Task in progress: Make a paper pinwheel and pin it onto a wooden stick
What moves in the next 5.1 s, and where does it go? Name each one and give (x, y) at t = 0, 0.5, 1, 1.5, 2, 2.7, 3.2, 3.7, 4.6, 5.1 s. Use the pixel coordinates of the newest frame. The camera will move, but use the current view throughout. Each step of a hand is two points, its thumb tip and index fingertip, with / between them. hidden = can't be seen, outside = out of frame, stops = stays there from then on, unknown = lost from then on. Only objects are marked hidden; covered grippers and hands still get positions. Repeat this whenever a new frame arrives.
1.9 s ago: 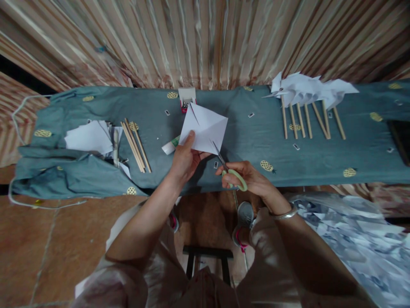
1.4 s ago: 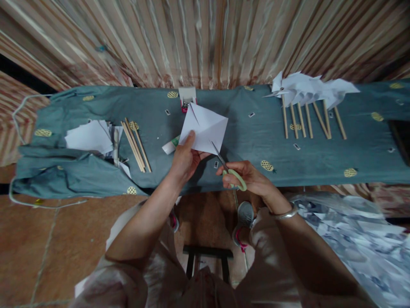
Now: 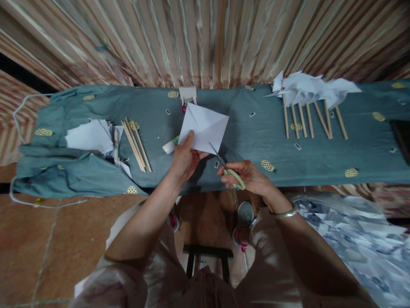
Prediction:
white paper square with diagonal cuts: (204, 130) (206, 132) (208, 133) (208, 133) (208, 134) (209, 134) (209, 134) (209, 134) (200, 130) (217, 146)
green-handled scissors: (225, 166) (225, 165) (225, 166) (226, 166) (225, 165) (225, 165) (226, 166) (226, 166) (242, 166) (255, 145)
left hand: (196, 127)/(199, 131) (198, 131)/(201, 134) (200, 131)/(203, 136) (200, 132)/(202, 134) (202, 133)/(204, 135) (202, 133)/(204, 136) (201, 134)/(203, 135) (201, 133)/(204, 135) (193, 129)/(195, 130) (211, 141)/(211, 141)
right hand: (218, 184)/(220, 178) (219, 183)/(221, 179) (218, 180)/(220, 179) (216, 180)/(219, 178) (217, 180)/(220, 179) (217, 179)/(220, 178) (216, 177)/(219, 178) (216, 179)/(220, 178) (238, 176)/(236, 179) (244, 149)/(243, 152)

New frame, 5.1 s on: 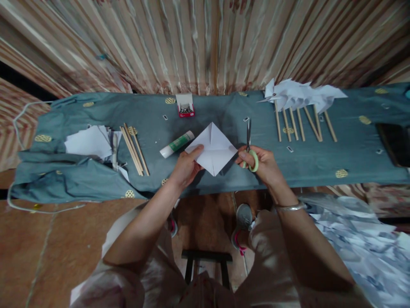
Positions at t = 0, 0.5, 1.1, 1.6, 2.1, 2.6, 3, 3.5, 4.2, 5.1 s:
white paper square with diagonal cuts: (212, 150) (214, 153) (214, 139) (206, 133) (196, 128) (200, 131) (201, 131) (200, 131) (200, 131) (204, 133)
green-handled scissors: (249, 149) (242, 152) (238, 149) (231, 150) (222, 164) stops
left hand: (206, 145)/(207, 145) (211, 147)/(213, 148) (216, 146)/(218, 146) (200, 140)/(203, 141) (191, 134)/(196, 135) (194, 138)/(201, 136) (195, 137)/(201, 137) (195, 138)/(202, 136) (194, 138)/(200, 137) (198, 140)/(203, 141)
right hand: (238, 153)/(237, 155) (228, 159)/(232, 155) (223, 149)/(228, 149) (215, 154)/(220, 151) (212, 170)/(214, 174) (211, 174)/(215, 178) stops

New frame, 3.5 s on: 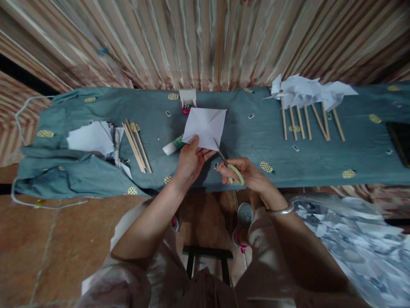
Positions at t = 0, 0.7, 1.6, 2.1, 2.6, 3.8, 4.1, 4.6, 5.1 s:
white paper square with diagonal cuts: (204, 128) (204, 128) (208, 130) (211, 133) (210, 133) (211, 134) (210, 135) (209, 133) (204, 131)
green-handled scissors: (227, 163) (225, 162) (226, 162) (226, 162) (226, 162) (225, 161) (225, 161) (226, 163) (236, 169)
left hand: (198, 135)/(206, 133) (197, 135)/(204, 134) (202, 137)/(207, 138) (205, 138)/(209, 141) (204, 139)/(209, 141) (206, 138)/(211, 142) (206, 138)/(210, 142) (203, 138)/(208, 142) (198, 136)/(202, 135)
right hand: (216, 173)/(220, 177) (216, 176)/(219, 176) (214, 174)/(219, 174) (215, 172)/(219, 173) (215, 171)/(219, 172) (214, 170)/(219, 172) (214, 170)/(219, 172) (214, 176)/(222, 176) (224, 181)/(231, 179)

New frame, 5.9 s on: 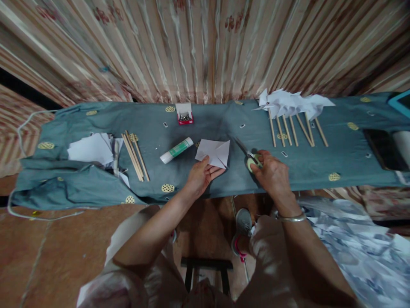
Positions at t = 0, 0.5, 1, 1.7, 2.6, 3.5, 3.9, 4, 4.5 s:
green and white glue stick: (178, 150) (178, 150) (177, 150) (179, 149) (209, 165) (227, 151) (224, 148) stops
white glue stick cap: (165, 158) (165, 158) (164, 158) (166, 157) (195, 175) (183, 163) (184, 160) (184, 160) (186, 157)
left hand: (211, 156)/(215, 158) (219, 176)/(220, 180) (174, 157)/(171, 145) (173, 157)/(173, 149) (209, 175)/(211, 169) (191, 166)/(190, 159) (188, 164)/(188, 154) (188, 164)/(188, 153) (187, 162)/(185, 148)
right hand: (253, 164)/(257, 154) (252, 165)/(256, 154) (249, 164)/(253, 159) (251, 157)/(253, 152) (201, 170)/(203, 165) (223, 150)/(221, 155) stops

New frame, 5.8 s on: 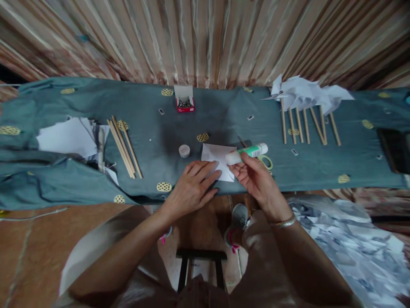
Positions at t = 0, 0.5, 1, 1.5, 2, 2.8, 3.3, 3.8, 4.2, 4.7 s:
green and white glue stick: (247, 154) (245, 155) (245, 153) (243, 151) (240, 149) (235, 147) (232, 148) (228, 151) (244, 147) (241, 146)
right hand: (240, 153)/(239, 156) (226, 160)/(229, 164) (224, 159)/(227, 161) (222, 160)/(228, 161) (220, 159)/(227, 160) (216, 158)/(224, 160) (215, 159)/(223, 161) (213, 163)/(220, 163) (223, 157)/(228, 162) (220, 156)/(227, 159)

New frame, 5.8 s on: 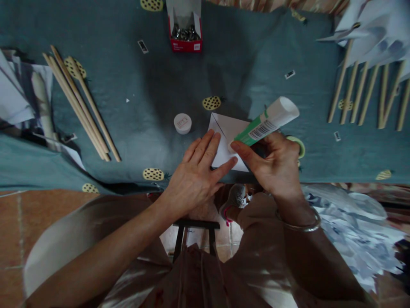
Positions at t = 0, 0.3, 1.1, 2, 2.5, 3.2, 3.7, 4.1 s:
green and white glue stick: (265, 125) (259, 124) (267, 113) (286, 114) (272, 120) (268, 117) (263, 122) (258, 116)
right hand: (232, 143)/(239, 145) (230, 144)/(237, 147) (233, 134)/(241, 140) (245, 130)/(247, 139) (237, 137)/(245, 142) (236, 137)/(244, 141) (232, 143)/(241, 148) (226, 138)/(237, 144)

